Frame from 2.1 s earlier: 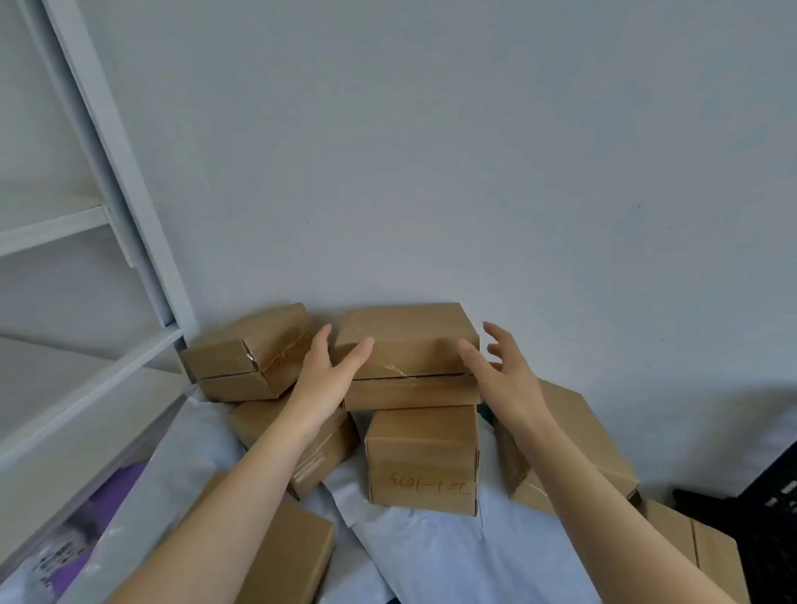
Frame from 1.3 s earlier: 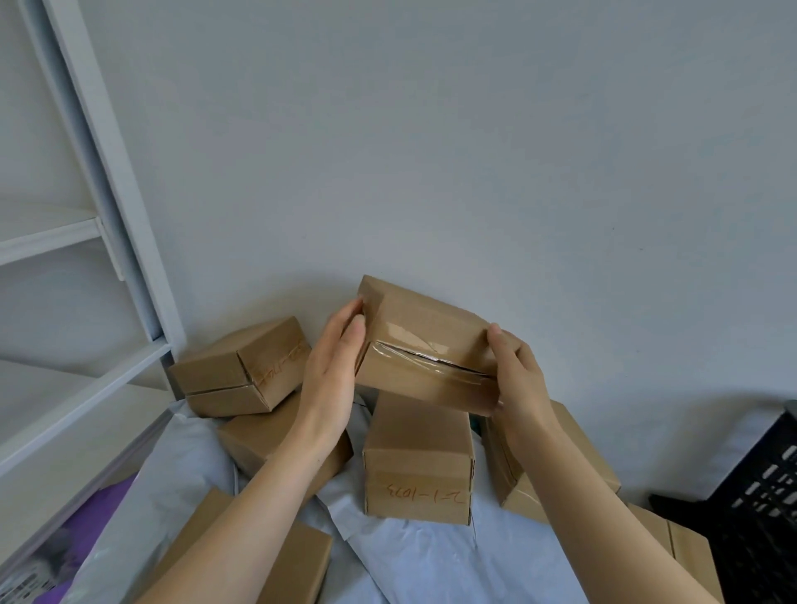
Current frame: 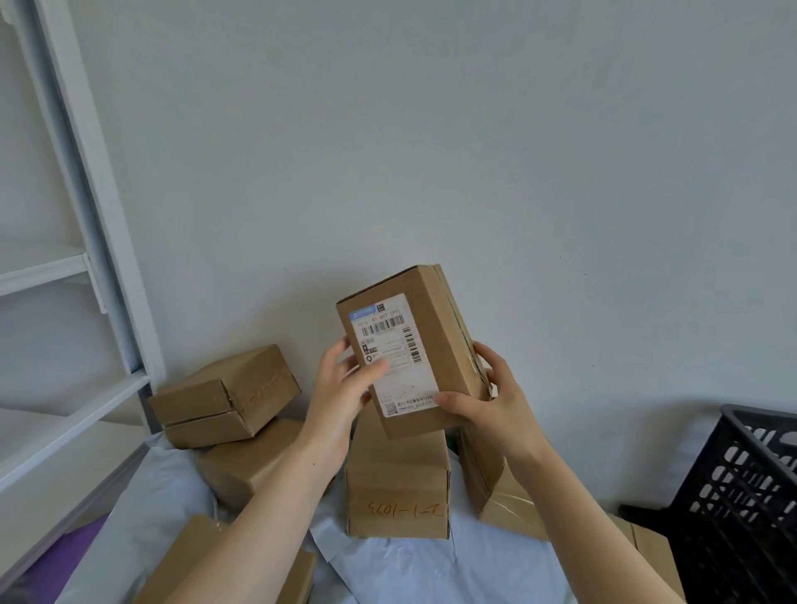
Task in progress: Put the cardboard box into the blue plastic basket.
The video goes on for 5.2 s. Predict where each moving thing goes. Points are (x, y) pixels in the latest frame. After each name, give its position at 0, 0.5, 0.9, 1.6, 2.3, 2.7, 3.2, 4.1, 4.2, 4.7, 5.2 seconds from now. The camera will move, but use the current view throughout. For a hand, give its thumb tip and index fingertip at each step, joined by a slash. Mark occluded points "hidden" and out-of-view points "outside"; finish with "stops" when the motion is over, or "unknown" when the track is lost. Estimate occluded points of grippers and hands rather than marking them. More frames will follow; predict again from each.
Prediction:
cardboard box with blue-marked label: (412, 350) (440, 334) (430, 341) (444, 354) (442, 351) (432, 352) (437, 361) (670, 445) (791, 484) hidden hidden
left hand: (388, 360)/(361, 332) (370, 332)/(301, 298) (404, 347)/(381, 312) (406, 364)/(397, 314) (407, 348)/(401, 308) (394, 348)/(393, 318) (395, 347)/(393, 323) (608, 422)/(583, 369) (684, 444)/(653, 383) outside unknown
right hand: (431, 395)/(465, 337) (465, 364)/(496, 324) (465, 382)/(463, 355) (470, 365)/(467, 347) (474, 358)/(469, 339) (471, 360)/(464, 347) (485, 357)/(475, 349) (746, 466)/(736, 421) outside unknown

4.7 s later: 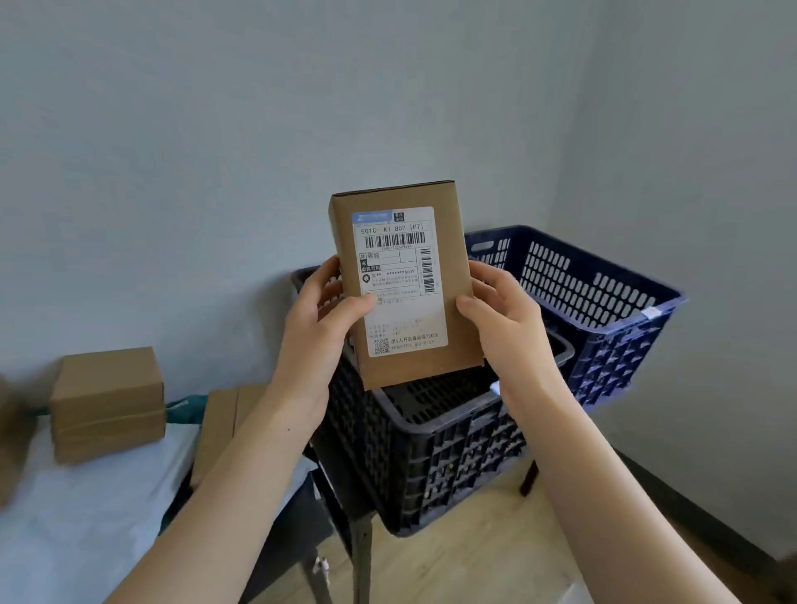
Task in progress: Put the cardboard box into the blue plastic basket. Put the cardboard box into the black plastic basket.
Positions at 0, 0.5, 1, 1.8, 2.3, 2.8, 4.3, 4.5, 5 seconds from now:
cardboard box with blue-marked label: (405, 284) (538, 267) (563, 233) (526, 255) (505, 309) (502, 308) (509, 300) stops
left hand: (368, 294)/(358, 252) (531, 257)/(521, 227) (553, 219)/(544, 200) (544, 240)/(541, 235) (516, 287)/(509, 285) (514, 290)/(497, 281) (517, 222)/(508, 216) (513, 217)/(501, 207) (450, 263)/(432, 226)
right hand: (462, 296)/(459, 258) (605, 275)/(603, 243) (613, 228)/(609, 205) (568, 237)/(557, 226) (537, 286)/(524, 280) (527, 293)/(519, 279) (530, 234)/(515, 231) (527, 226)/(512, 222) (472, 254)/(454, 249)

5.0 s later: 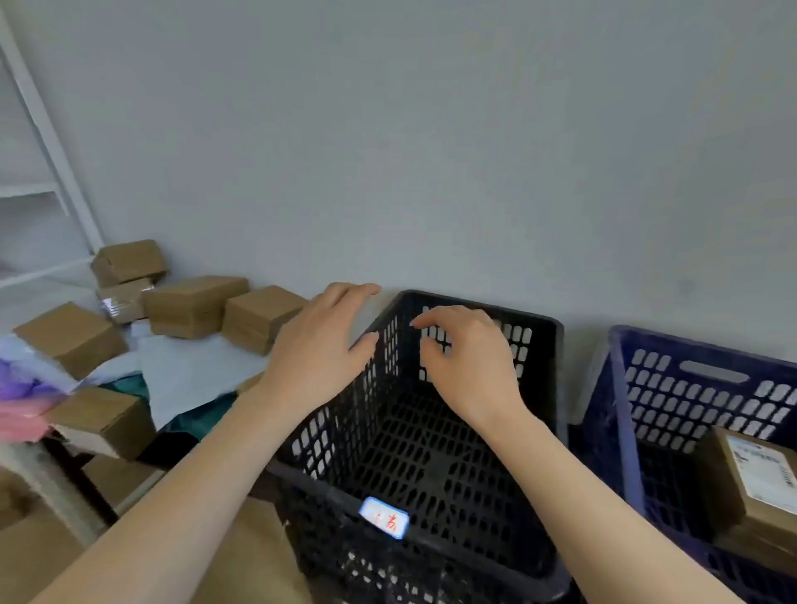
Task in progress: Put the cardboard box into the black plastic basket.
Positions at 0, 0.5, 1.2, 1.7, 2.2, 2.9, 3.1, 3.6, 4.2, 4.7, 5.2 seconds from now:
small cardboard box with yellow-marked label: (250, 385) (250, 385) (250, 385) (250, 385) (261, 371) (270, 379) (272, 382) (275, 385) (275, 370) (269, 350) (251, 328)
left hand: (376, 326)/(381, 277) (143, 370)/(141, 332) (200, 364)/(208, 340) (214, 369)/(229, 350) (227, 375)/(247, 357) (237, 365)/(259, 353) (242, 368)/(262, 355) (242, 373)/(259, 357) (260, 355)/(269, 358) (257, 343)/(270, 339) (239, 331)/(249, 312)
right hand: (429, 333)/(410, 316) (184, 357)/(170, 343) (227, 355)/(218, 343) (246, 365)/(244, 357) (248, 376)/(271, 365) (244, 388)/(294, 368) (248, 388)/(300, 373) (260, 386)/(314, 376) (281, 375)/(311, 383) (271, 375)/(291, 360) (257, 338)/(279, 331)

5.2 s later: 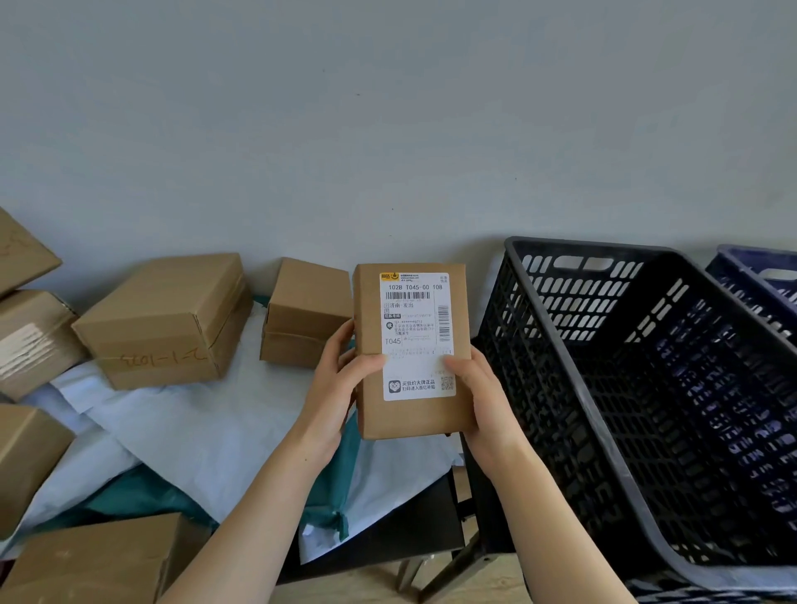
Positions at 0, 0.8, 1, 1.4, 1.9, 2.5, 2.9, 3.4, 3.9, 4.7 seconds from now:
small cardboard box with yellow-marked label: (413, 350) (402, 351) (402, 351) (397, 354) (388, 354) (387, 362) (395, 349) (444, 300) (541, 307) (754, 256)
left hand: (387, 359)/(367, 320) (368, 363)/(360, 316) (366, 361)/(359, 315) (362, 366)/(360, 318) (357, 368)/(367, 330) (361, 373)/(364, 336) (363, 354)/(359, 320) (411, 316)/(394, 265) (509, 323)/(480, 258) (761, 267)/(738, 235)
right hand: (442, 364)/(435, 340) (422, 370)/(427, 335) (420, 369)/(426, 335) (418, 373)/(424, 334) (411, 374)/(417, 324) (408, 384)/(419, 329) (419, 365)/(419, 336) (502, 294)/(499, 267) (640, 316)/(620, 280) outside

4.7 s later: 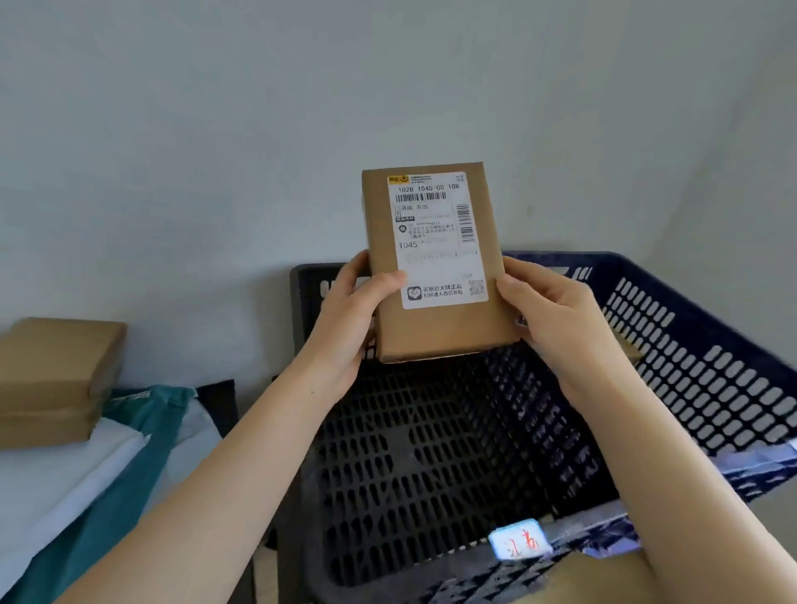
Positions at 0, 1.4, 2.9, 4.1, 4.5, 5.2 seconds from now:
small cardboard box with yellow-marked label: (438, 262) (351, 375) (351, 377) (323, 472) hidden hidden
left hand: (401, 273)/(395, 246) (347, 411)/(339, 359) (356, 391)/(353, 362) (105, 440)/(117, 404) outside outside
right hand: (498, 274)/(485, 253) (380, 404)/(376, 354) (404, 385)/(388, 369) (225, 401)/(207, 386) outside outside

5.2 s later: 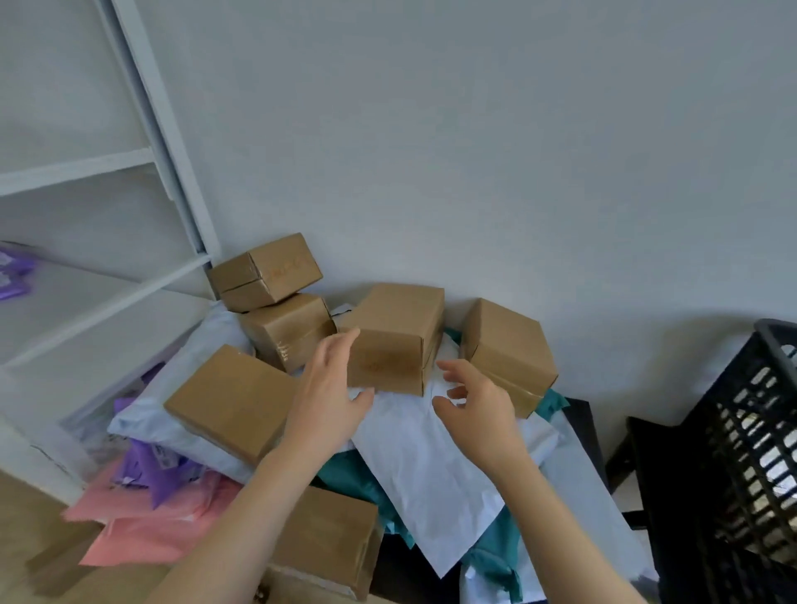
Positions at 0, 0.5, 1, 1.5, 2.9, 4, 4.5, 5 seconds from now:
large cardboard box with yellow-marked label and red writing: (395, 338) (395, 342) (394, 304) (402, 311) (384, 260) (435, 292) (432, 308) (424, 322)
left hand: (371, 382)/(356, 322) (375, 357)/(336, 319) (370, 317)/(343, 267) (337, 249)/(332, 226) (302, 246)/(286, 269) (370, 264)/(352, 221) (378, 298)/(365, 252) (368, 306)/(360, 271)
right hand: (438, 395)/(435, 356) (412, 386)/(428, 332) (410, 349)/(421, 273) (424, 263)/(426, 223) (370, 293)/(367, 317) (442, 273)/(469, 237) (435, 266)/(444, 242) (422, 281)/(432, 254)

